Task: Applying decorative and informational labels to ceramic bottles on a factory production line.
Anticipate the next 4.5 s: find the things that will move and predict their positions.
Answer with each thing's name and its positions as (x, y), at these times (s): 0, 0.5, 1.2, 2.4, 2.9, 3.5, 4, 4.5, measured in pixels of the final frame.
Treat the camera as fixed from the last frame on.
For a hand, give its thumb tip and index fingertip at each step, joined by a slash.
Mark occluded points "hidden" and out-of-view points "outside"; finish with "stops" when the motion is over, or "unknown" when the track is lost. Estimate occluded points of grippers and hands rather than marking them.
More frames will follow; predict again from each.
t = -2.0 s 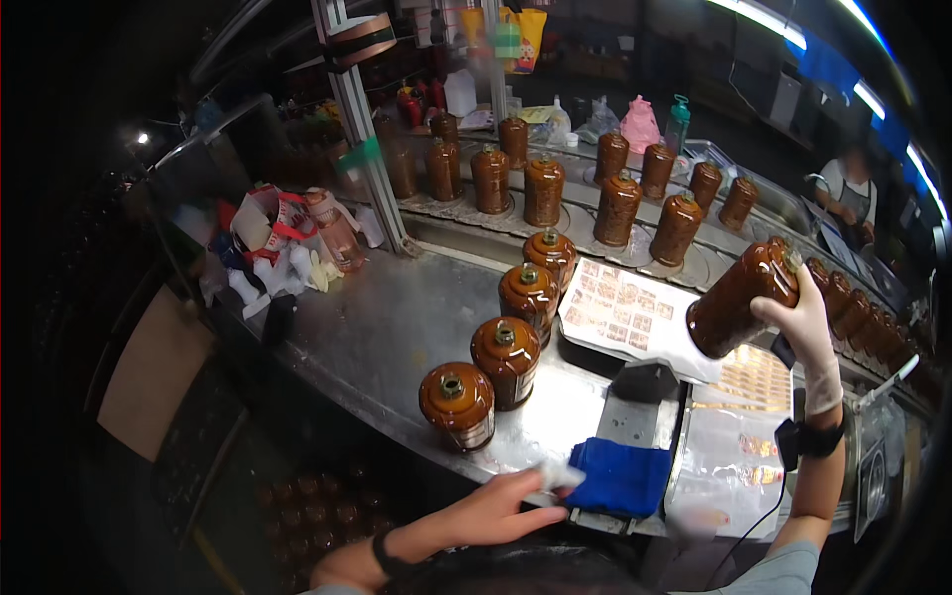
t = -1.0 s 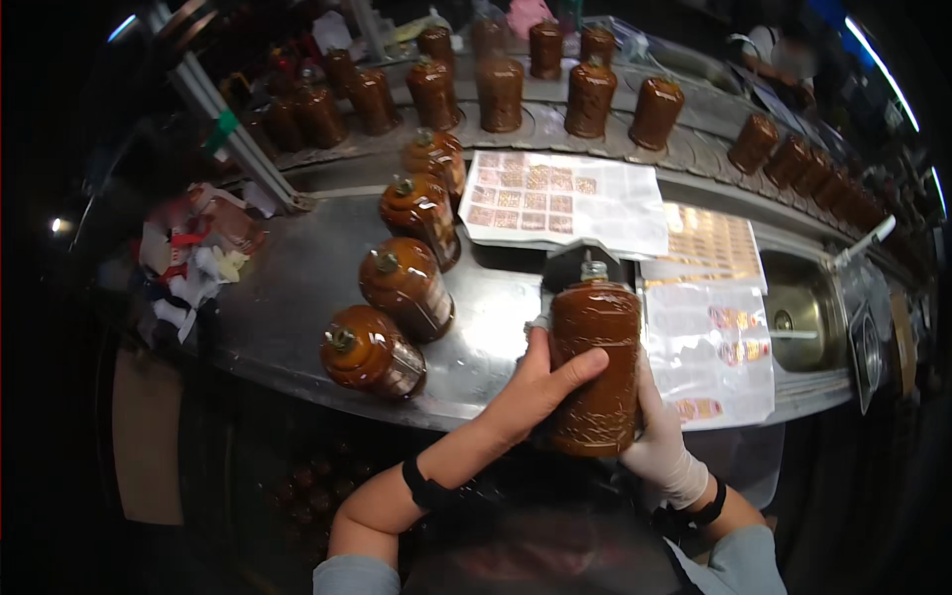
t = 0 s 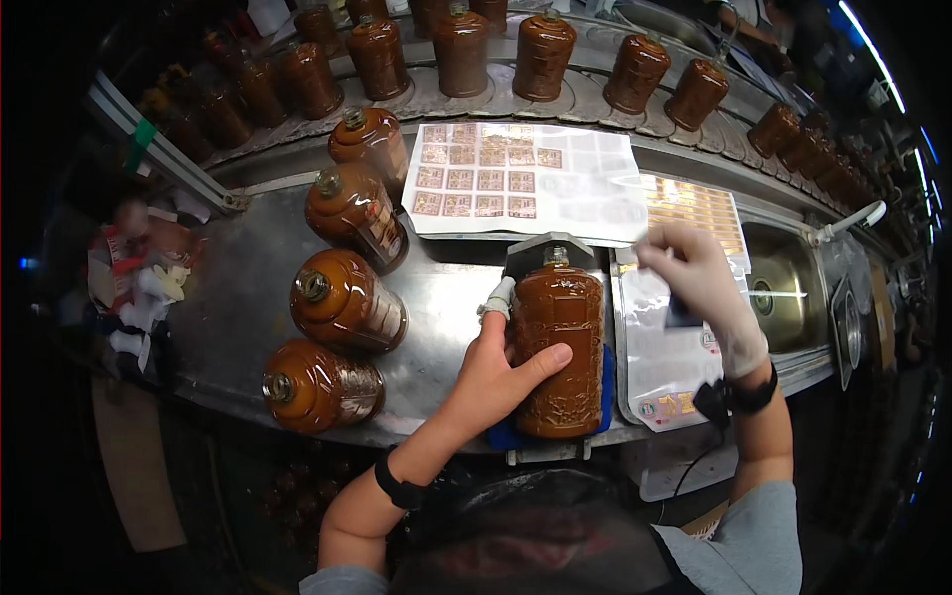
small square gold-character decal: (549, 158) (563, 157) (574, 148) (639, 164) (753, 302) (665, 337) (574, 349) (573, 346)
dark blue squeegee card: (683, 312) (608, 171) (615, 160) (689, 205) (703, 279) (711, 382) (623, 396) (627, 391)
left hand: (567, 349)/(517, 283) (568, 356)/(522, 298) (573, 359)/(535, 319) (560, 349)/(524, 294) (541, 347)/(512, 299) (550, 338)/(514, 284) (553, 336)/(523, 290) (546, 337)/(519, 295)
right hand: (638, 260)/(638, 253) (579, 152)/(600, 136) (579, 139)/(585, 130) (651, 163)/(658, 167) (743, 314)/(753, 317) (679, 340)/(685, 339) (587, 342)/(596, 338) (605, 321)/(607, 317)

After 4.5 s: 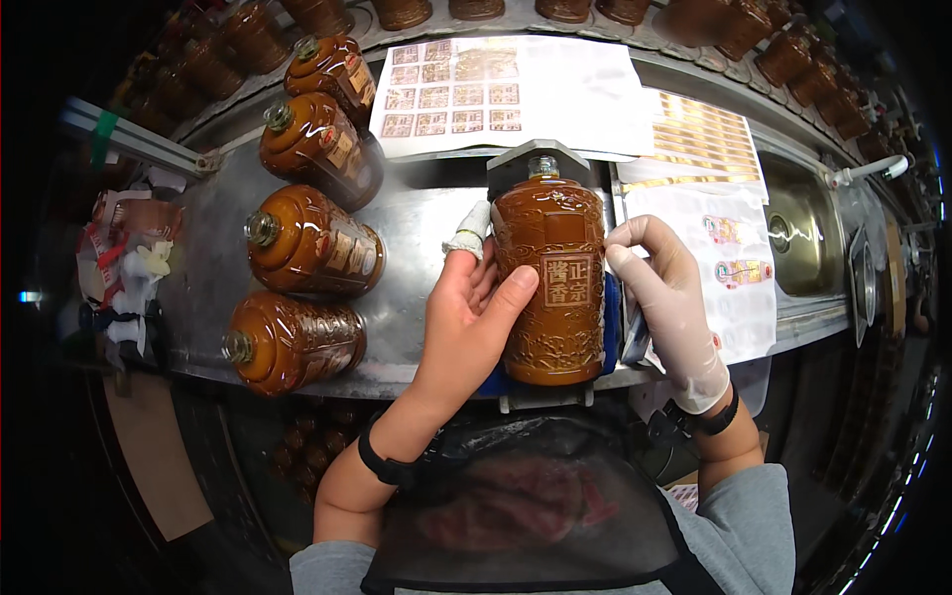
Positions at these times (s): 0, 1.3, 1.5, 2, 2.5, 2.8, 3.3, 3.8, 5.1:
dark blue squeegee card: (635, 333) hidden hidden hidden hidden hidden (672, 271) (621, 280) (571, 271)
left hand: (534, 269)/(502, 219) (544, 281)/(506, 223) (545, 281)/(508, 223) (546, 282)/(511, 232) (545, 284)/(512, 231) (546, 284)/(512, 229) (554, 288)/(514, 221) (563, 298)/(512, 225) (522, 316)/(515, 265)
right hand: (608, 247)/(610, 243) (579, 272)/(603, 249) (578, 273)/(601, 250) (580, 272)/(602, 250) (578, 269)/(603, 249) (581, 266)/(607, 250) (683, 209)/(655, 221) (618, 281)/(618, 235) (601, 292)/(577, 263)

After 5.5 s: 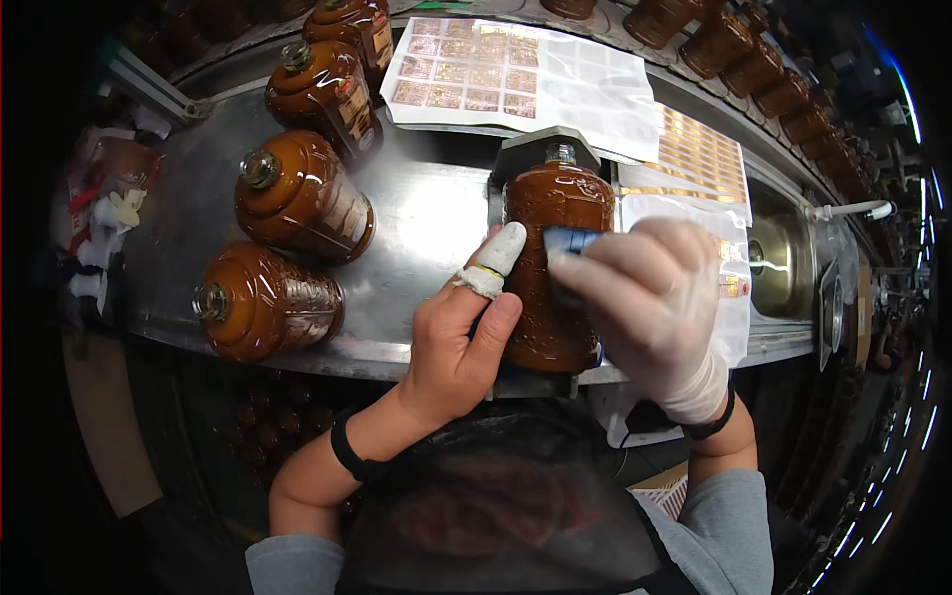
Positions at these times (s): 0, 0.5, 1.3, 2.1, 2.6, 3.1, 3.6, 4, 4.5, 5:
long gold-character decal with round emblem: (718, 244) (718, 244) (718, 244) (745, 243) (758, 277) (716, 275) (584, 271) (570, 266) (578, 264) (582, 267)
dark blue squeegee card: (574, 253) (646, 279) (716, 321) (759, 289) (747, 285) (726, 277) (680, 262) hidden hidden hidden
left hand: (512, 297)/(513, 241) (540, 315)/(536, 254) (519, 340)/(569, 288) (525, 356)/(510, 238) (536, 358)/(514, 246) (526, 329)/(521, 244) (559, 339)/(509, 222) (548, 321)/(520, 252) (558, 317)/(516, 235) (572, 318)/(520, 254)
right hand: (591, 298)/(570, 259) (638, 276)/(649, 258) (736, 289)/(723, 290) (764, 251)/(763, 259) (764, 277)/(766, 281) (747, 285)/(757, 284) (608, 210)/(610, 187) (582, 206)/(598, 195) (599, 214)/(617, 199) (592, 211)/(612, 199)

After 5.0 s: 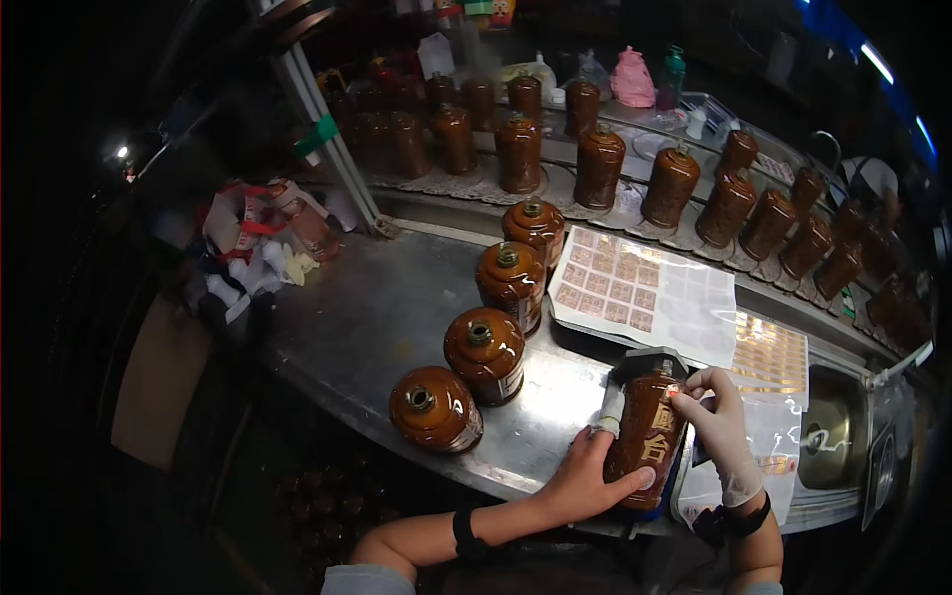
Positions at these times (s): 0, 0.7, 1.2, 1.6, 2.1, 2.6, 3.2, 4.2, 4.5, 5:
long gold-character decal with round emblem: (659, 436) (629, 432) (628, 430) (628, 428) (626, 430) (628, 433) (640, 436) (634, 430) stops
left hand: (645, 473)/(617, 426) (625, 469)/(611, 406) (626, 471)/(605, 407) (623, 468)/(609, 406) (616, 455)/(608, 404) (616, 456)/(611, 415) (629, 470)/(616, 415) (624, 467)/(613, 414) (622, 463)/(609, 412) (624, 471)/(610, 410)
right hand: (672, 398)/(688, 390) (664, 398)/(680, 388) (665, 394)/(680, 387) (665, 392)/(677, 387) (670, 398)/(678, 382) (673, 400)/(680, 382) (664, 415)/(686, 383) (655, 416)/(681, 382) stops

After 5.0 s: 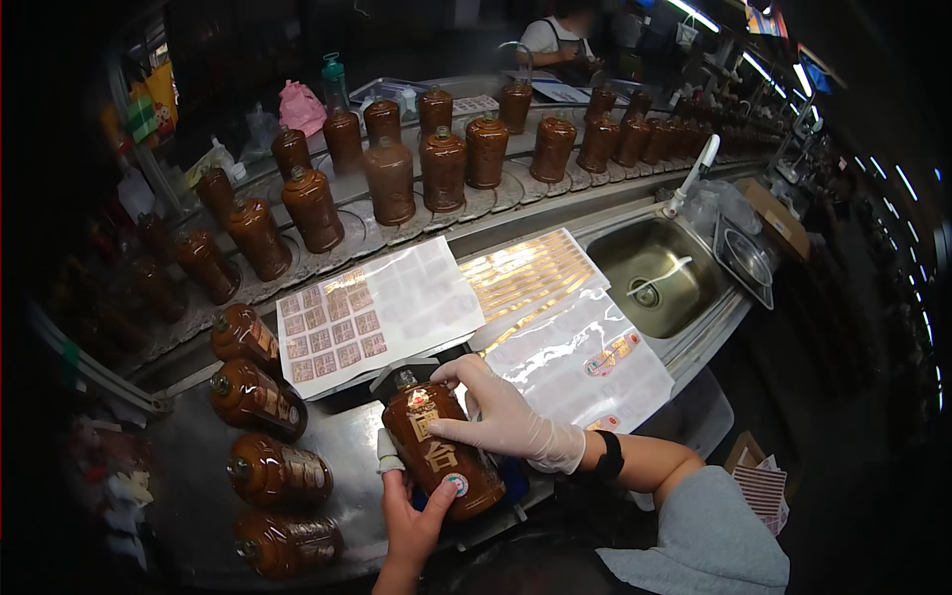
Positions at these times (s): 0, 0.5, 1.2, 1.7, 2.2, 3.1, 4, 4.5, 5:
long gold-character decal with round emblem: (436, 442) (436, 442) (443, 440) (441, 439) (443, 441) (438, 432) (451, 429) (440, 430) (444, 434)
left hand: (454, 483)/(406, 438) (445, 480)/(404, 440) (446, 475)/(404, 437) (452, 475)/(421, 446) (459, 478)/(414, 437) (442, 470)/(421, 442) (437, 438)/(409, 415) (438, 449)/(409, 420) (436, 451)/(401, 417)
right hand: (434, 427)/(438, 377) (435, 420)/(438, 377) (441, 419)/(443, 375) (439, 428)/(442, 377) (440, 435)/(447, 379) (441, 418)/(445, 375) stops

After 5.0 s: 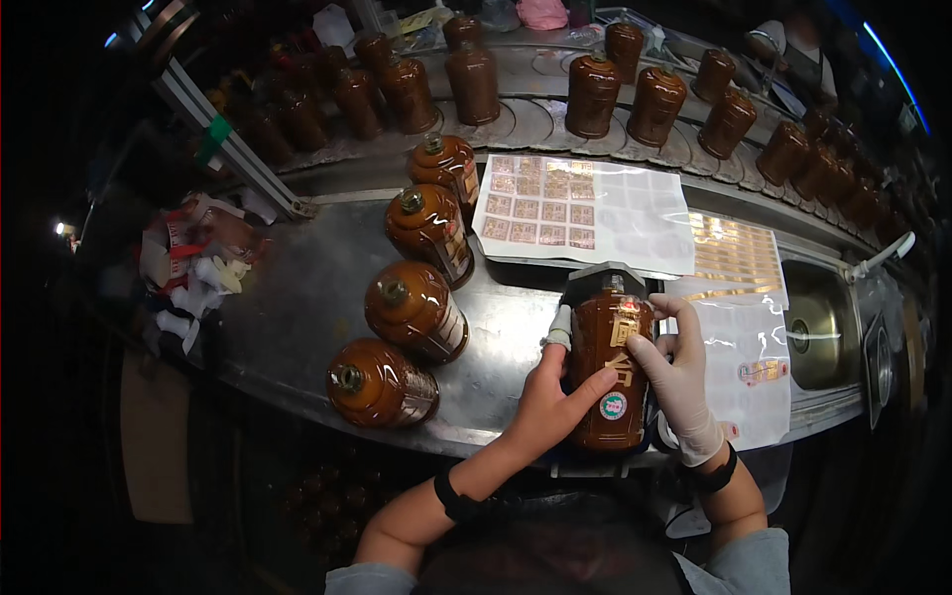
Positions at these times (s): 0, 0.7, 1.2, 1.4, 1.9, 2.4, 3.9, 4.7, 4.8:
left hand: (611, 372)/(583, 320) (611, 371)/(588, 331) (607, 370)/(587, 345) (606, 371)/(582, 322) (606, 369)/(585, 333) (610, 372)/(588, 335) (605, 373)/(581, 323) (613, 378)/(587, 328) (613, 378)/(588, 328)
right hand: (631, 341)/(653, 299) (625, 339)/(647, 295) (624, 313)/(637, 295) (620, 308)/(635, 297) (620, 312)/(634, 296) (628, 309)/(639, 294) (637, 309)/(639, 293) (626, 320)/(640, 297) (627, 318)/(640, 297)

